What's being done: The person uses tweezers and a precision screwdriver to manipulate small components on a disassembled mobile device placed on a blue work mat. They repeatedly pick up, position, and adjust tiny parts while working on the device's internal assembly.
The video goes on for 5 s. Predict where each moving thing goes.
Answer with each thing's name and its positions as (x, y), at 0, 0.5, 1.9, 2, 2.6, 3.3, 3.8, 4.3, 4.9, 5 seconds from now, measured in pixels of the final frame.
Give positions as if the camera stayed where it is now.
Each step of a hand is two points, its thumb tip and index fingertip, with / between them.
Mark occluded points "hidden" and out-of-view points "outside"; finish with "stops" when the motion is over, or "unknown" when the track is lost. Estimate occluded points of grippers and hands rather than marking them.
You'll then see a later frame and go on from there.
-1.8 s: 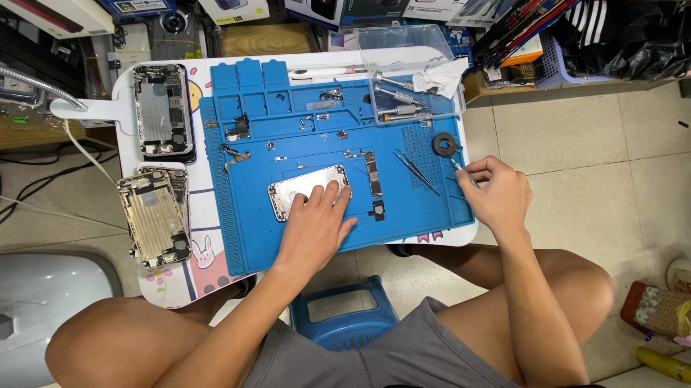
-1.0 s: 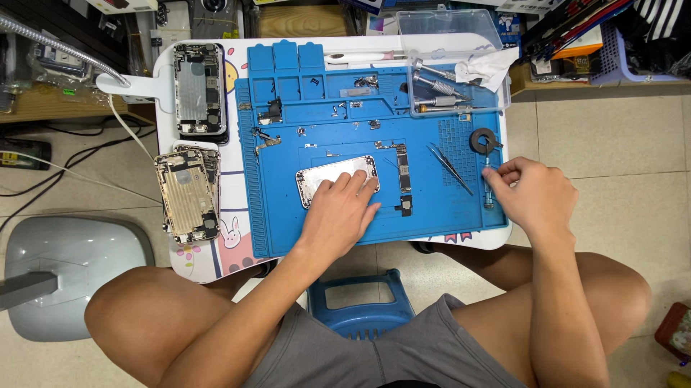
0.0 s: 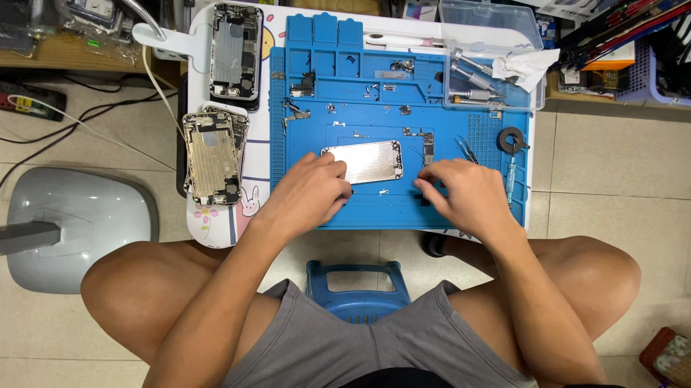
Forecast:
curved black tweezers: (471, 154) (471, 154) (472, 148) (456, 161) (440, 169) (437, 163) (437, 169) (443, 164) stops
left hand: (341, 201)/(341, 200) (342, 201)/(341, 200) (391, 155)/(398, 157) (391, 156)/(399, 157) (395, 154)/(401, 154) (397, 152)/(396, 139) (400, 154)/(410, 147) (402, 161)/(405, 148) (409, 168)/(413, 159) (408, 169)/(412, 160)
right hand: (421, 181)/(420, 180) (421, 172)/(423, 172) (463, 143)/(460, 136) (443, 157)/(440, 151) (424, 164)/(422, 159) (421, 158)/(418, 157) (421, 163)/(418, 162) (426, 164)/(426, 153) (430, 167)/(428, 158) (430, 166)/(429, 159)

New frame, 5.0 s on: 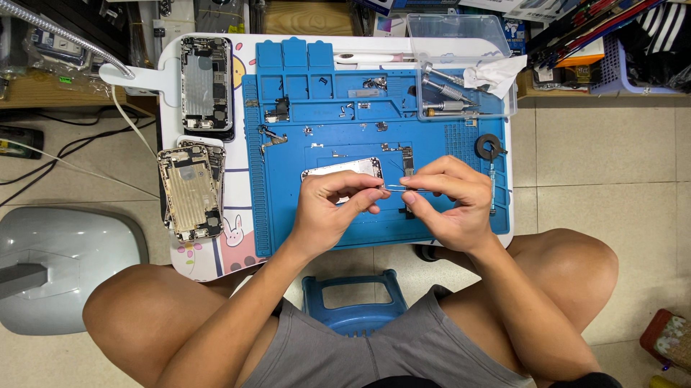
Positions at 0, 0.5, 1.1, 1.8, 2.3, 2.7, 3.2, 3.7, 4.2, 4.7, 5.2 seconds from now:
curved black tweezers: (417, 190) (416, 190) (418, 185) (406, 187) stops
left hand: (381, 193)/(384, 184) (381, 194)/(384, 183) (381, 191)/(380, 167) (363, 203)/(368, 191) (355, 197)/(367, 188) (359, 197)/(373, 185) stops

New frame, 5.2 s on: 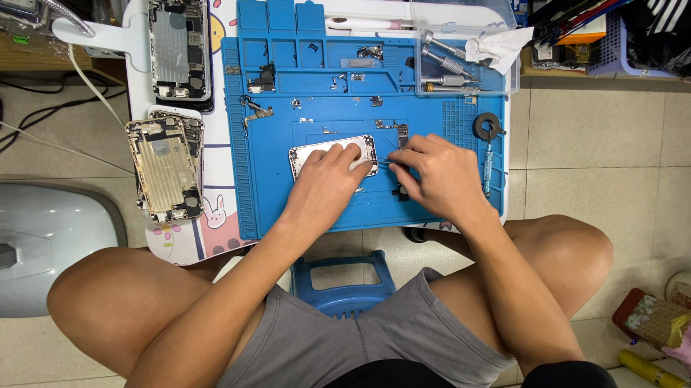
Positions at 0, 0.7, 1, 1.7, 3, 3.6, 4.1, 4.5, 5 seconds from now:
curved black tweezers: (397, 164) (397, 164) (397, 166) (397, 163) (396, 164) (439, 138) (442, 138) (439, 139) (442, 154)
left hand: (352, 171)/(366, 168) (353, 171)/(366, 168) (350, 172)/(363, 167) (354, 171)/(366, 168) (356, 172)/(367, 165) (354, 178)/(365, 168) (353, 180)/(361, 170) (310, 184)/(309, 186) (300, 200)/(302, 210)
right hand: (393, 163)/(392, 162) (392, 164)/(391, 162) (393, 164)/(391, 163) (392, 163)/(391, 160) (392, 165)/(389, 164) (429, 134)/(427, 124) (439, 144)/(440, 129) (437, 145)/(443, 131) (464, 129)/(475, 120)

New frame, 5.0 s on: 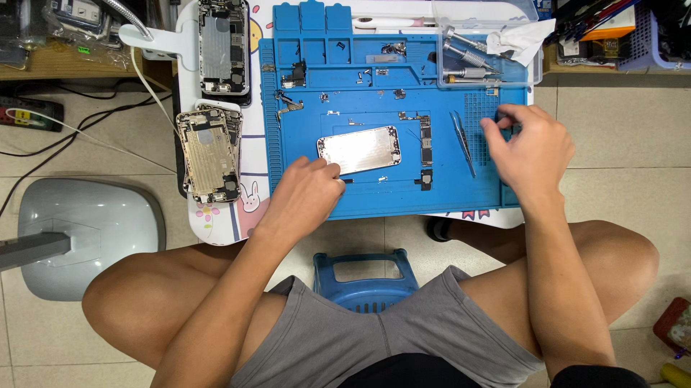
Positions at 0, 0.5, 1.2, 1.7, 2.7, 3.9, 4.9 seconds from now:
blue precision screwdriver: hidden (514, 162) (520, 136) (503, 119) (458, 127) (455, 128) (462, 123)
left hand: (328, 188)/(329, 197) (329, 191)/(336, 198) (387, 149)/(390, 158) (387, 143)/(393, 143) (389, 137)/(395, 138) (391, 142)/(397, 142) (400, 149)/(401, 133)
right hand: (486, 119)/(498, 110) (518, 137)/(525, 145) (512, 135)/(517, 139) (489, 120)/(490, 114) (426, 129)/(429, 127) (427, 131)/(430, 131) (435, 126)/(439, 126)

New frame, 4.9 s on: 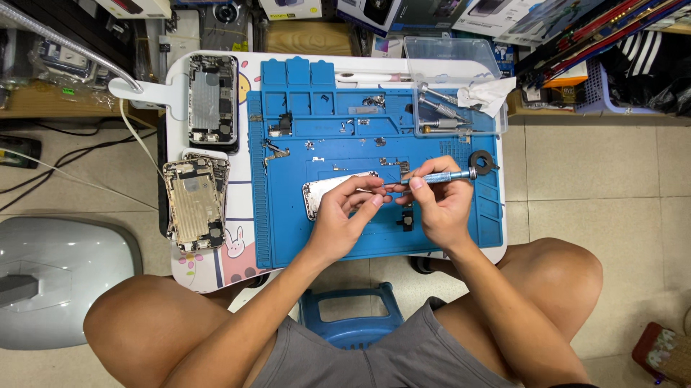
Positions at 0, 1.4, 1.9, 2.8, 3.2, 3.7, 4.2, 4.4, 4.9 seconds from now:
blue precision screwdriver: (437, 178) (435, 179) (429, 184) (408, 190) (406, 191) (405, 192) (404, 191) (403, 192) (410, 187)
left hand: (381, 199)/(382, 182) (379, 205)/(382, 186) (368, 211)/(369, 201) stops
right hand: (413, 179)/(417, 177) (411, 181)/(416, 179) (407, 184)/(411, 185) (393, 192)/(394, 193) (391, 192)/(393, 194) (390, 192)/(393, 194) (388, 194)/(391, 193) (387, 193)/(390, 193) (395, 191)/(395, 191)

